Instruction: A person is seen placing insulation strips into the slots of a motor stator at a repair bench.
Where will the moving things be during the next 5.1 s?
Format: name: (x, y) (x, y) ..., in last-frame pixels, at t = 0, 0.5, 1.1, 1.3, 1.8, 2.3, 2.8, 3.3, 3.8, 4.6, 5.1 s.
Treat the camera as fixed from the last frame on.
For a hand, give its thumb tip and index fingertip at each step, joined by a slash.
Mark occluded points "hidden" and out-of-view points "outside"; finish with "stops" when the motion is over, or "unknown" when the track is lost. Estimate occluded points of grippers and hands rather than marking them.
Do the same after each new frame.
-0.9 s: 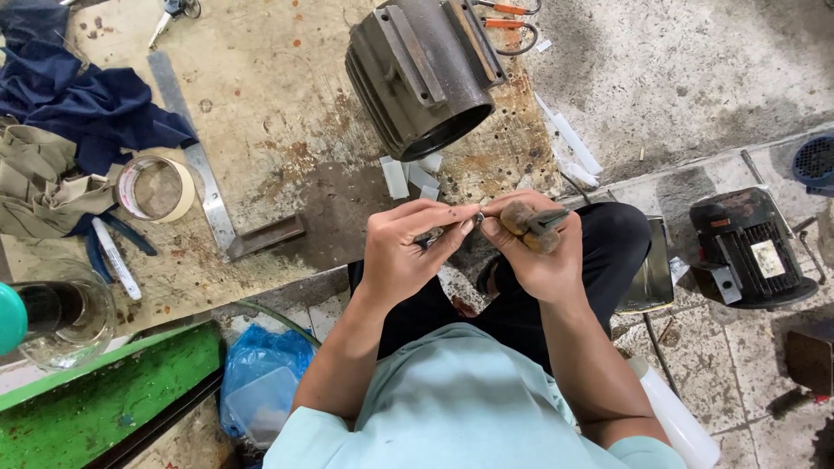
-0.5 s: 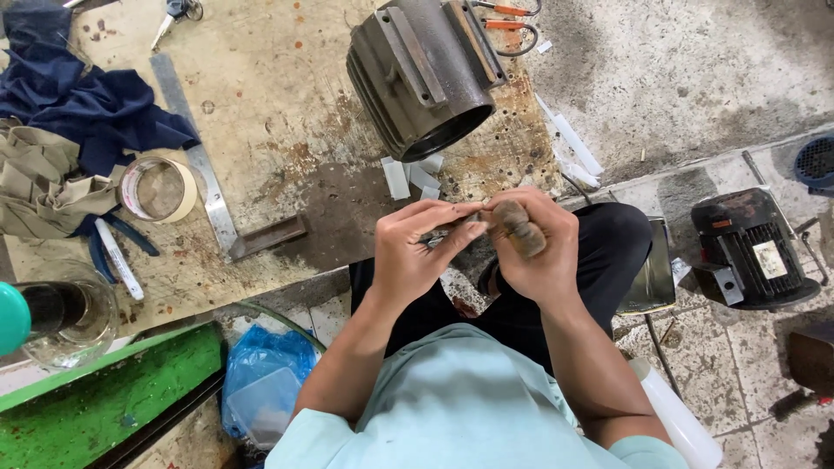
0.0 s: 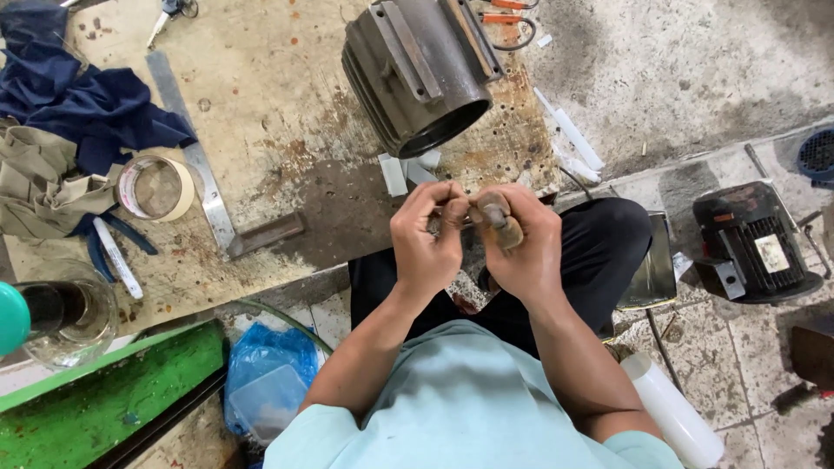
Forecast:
yellow-handled pliers: (500, 221) (516, 216) (498, 234) (502, 233) (531, 156) (540, 142) stops
small white insulation strip: (468, 214) (469, 210) (466, 201) (466, 201) (447, 183) (469, 214) (472, 196) (485, 191) (466, 186) (476, 183) (473, 180)
left hand: (459, 191)/(468, 199) (457, 194)/(464, 194) (460, 205)/(456, 187) (462, 204)/(457, 183) (437, 193)/(438, 165) (459, 204)/(464, 173) (466, 200)/(467, 185) (474, 192)/(481, 183) (466, 192)/(458, 191) (476, 191)/(472, 172) (464, 192)/(464, 176)
right hand: (479, 201)/(477, 210) (467, 227)/(489, 241) (479, 243)/(470, 202) (472, 238)/(479, 209) (513, 186)/(541, 147) (474, 213)/(469, 208) (480, 192)/(482, 187) (497, 185)/(479, 175) (485, 186)/(486, 175) (489, 181)/(486, 176) (477, 185)/(480, 176)

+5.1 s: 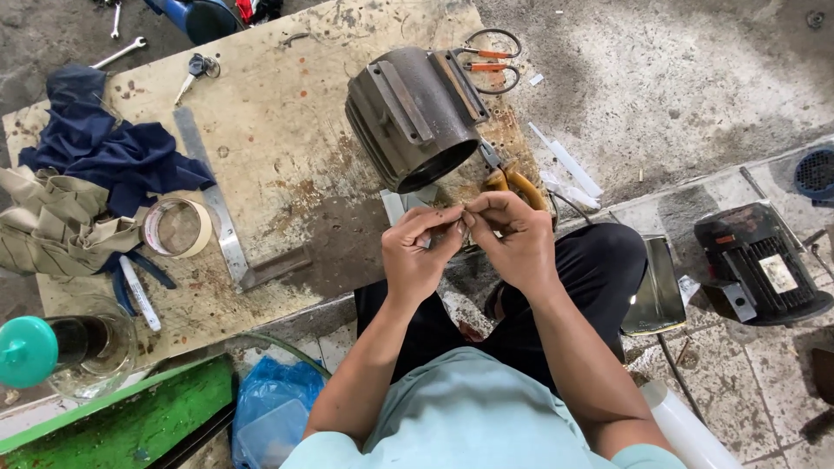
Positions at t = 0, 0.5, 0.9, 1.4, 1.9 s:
left hand: (457, 223)/(457, 209) (457, 228)/(465, 217) (449, 220)/(449, 208) (440, 222)/(436, 207) (413, 198)/(358, 163)
right hand: (469, 216)/(471, 208) (475, 217)/(464, 211) (465, 210)/(463, 206) (441, 230)/(445, 210) (436, 158)/(440, 152)

